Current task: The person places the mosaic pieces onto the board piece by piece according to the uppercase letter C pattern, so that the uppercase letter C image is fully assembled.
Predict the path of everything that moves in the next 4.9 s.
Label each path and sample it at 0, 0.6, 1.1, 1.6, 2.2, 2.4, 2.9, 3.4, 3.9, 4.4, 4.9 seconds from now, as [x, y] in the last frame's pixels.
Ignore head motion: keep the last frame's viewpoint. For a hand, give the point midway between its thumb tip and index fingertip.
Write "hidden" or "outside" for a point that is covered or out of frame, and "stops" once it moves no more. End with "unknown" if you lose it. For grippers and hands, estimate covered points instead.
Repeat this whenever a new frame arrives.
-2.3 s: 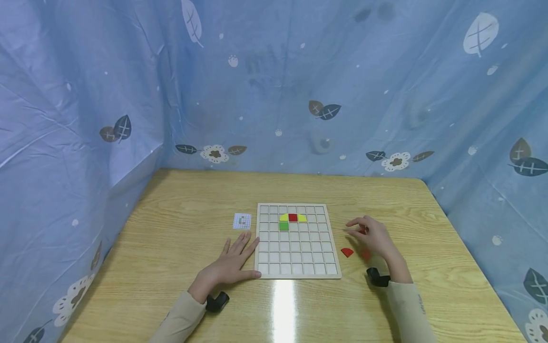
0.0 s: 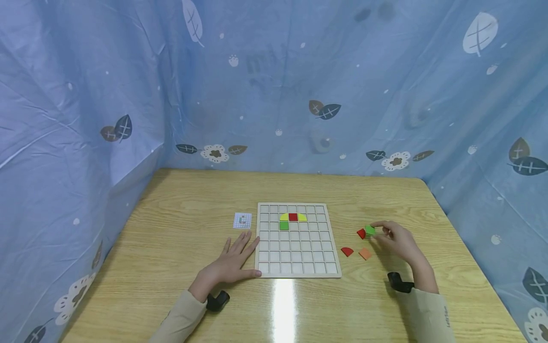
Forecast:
green square tile: [370, 230] [351, 229] [333, 228] [314, 228] [297, 229] [293, 230] [287, 233] stops
right hand: [375, 232] [356, 232] [337, 231] [318, 231] [301, 231] [297, 233] [291, 235] [287, 236] [288, 237] [293, 236] [307, 235]

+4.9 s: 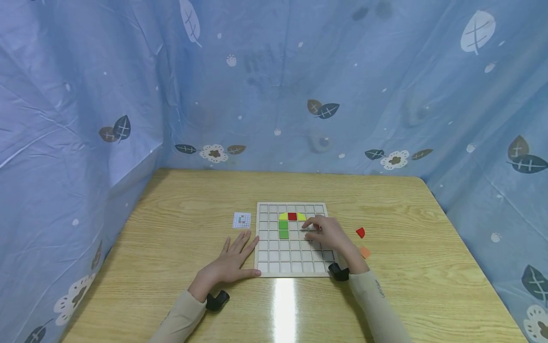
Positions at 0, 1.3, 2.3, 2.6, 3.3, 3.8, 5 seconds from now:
red quarter-circle tile: [360, 232] hidden [361, 233] [361, 233] [355, 231] [345, 231] [314, 235]
right hand: [306, 234] [345, 235] [364, 234] [363, 235] [356, 234] [345, 234] [313, 238]

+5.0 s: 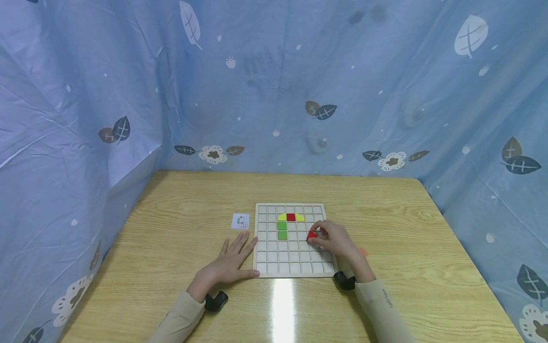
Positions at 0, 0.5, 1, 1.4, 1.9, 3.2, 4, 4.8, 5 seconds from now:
red quarter-circle tile: [313, 235] [300, 238] [291, 241] [289, 242] [288, 244] [284, 244] stops
right hand: [311, 239] [299, 241] [290, 245] [290, 246] [292, 244] [289, 248] [289, 249] [303, 248] [310, 248]

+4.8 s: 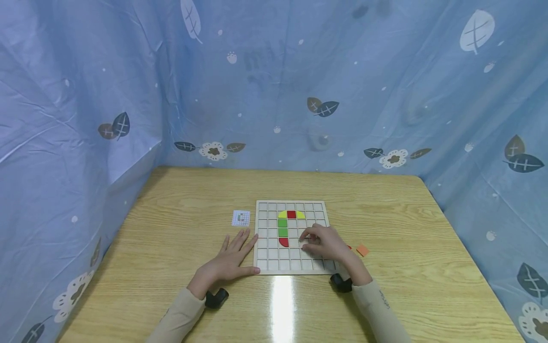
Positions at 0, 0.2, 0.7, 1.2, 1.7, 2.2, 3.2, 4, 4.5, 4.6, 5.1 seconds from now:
orange square tile: [362, 250] [362, 250] hidden hidden hidden [364, 250] [359, 246] [342, 244] [331, 242] [328, 242] [314, 240]
right hand: [303, 246] [311, 246] [328, 247] [343, 246] [357, 248] [367, 251] [363, 248] [347, 246] [335, 244] [332, 244] [316, 243]

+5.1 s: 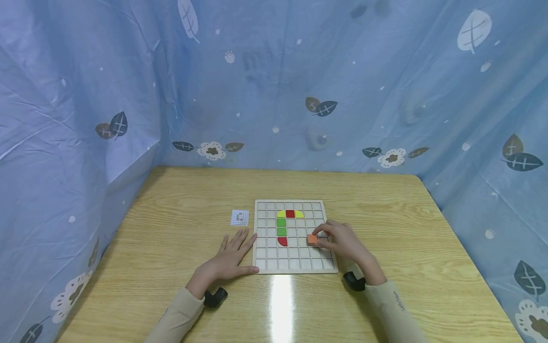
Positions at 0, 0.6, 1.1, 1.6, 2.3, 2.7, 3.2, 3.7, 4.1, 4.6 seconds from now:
orange square tile: [313, 239] [301, 240] [295, 241] stops
right hand: [315, 242] [304, 243] [297, 244] [296, 245] [311, 242] [323, 242] [336, 245] [344, 250] stops

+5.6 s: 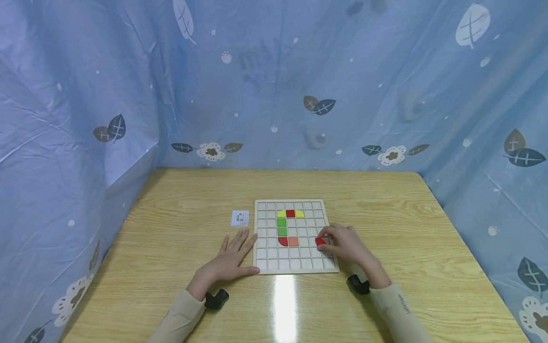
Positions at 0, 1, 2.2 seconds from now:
red quarter-circle tile: [320, 241] [313, 243] [307, 244]

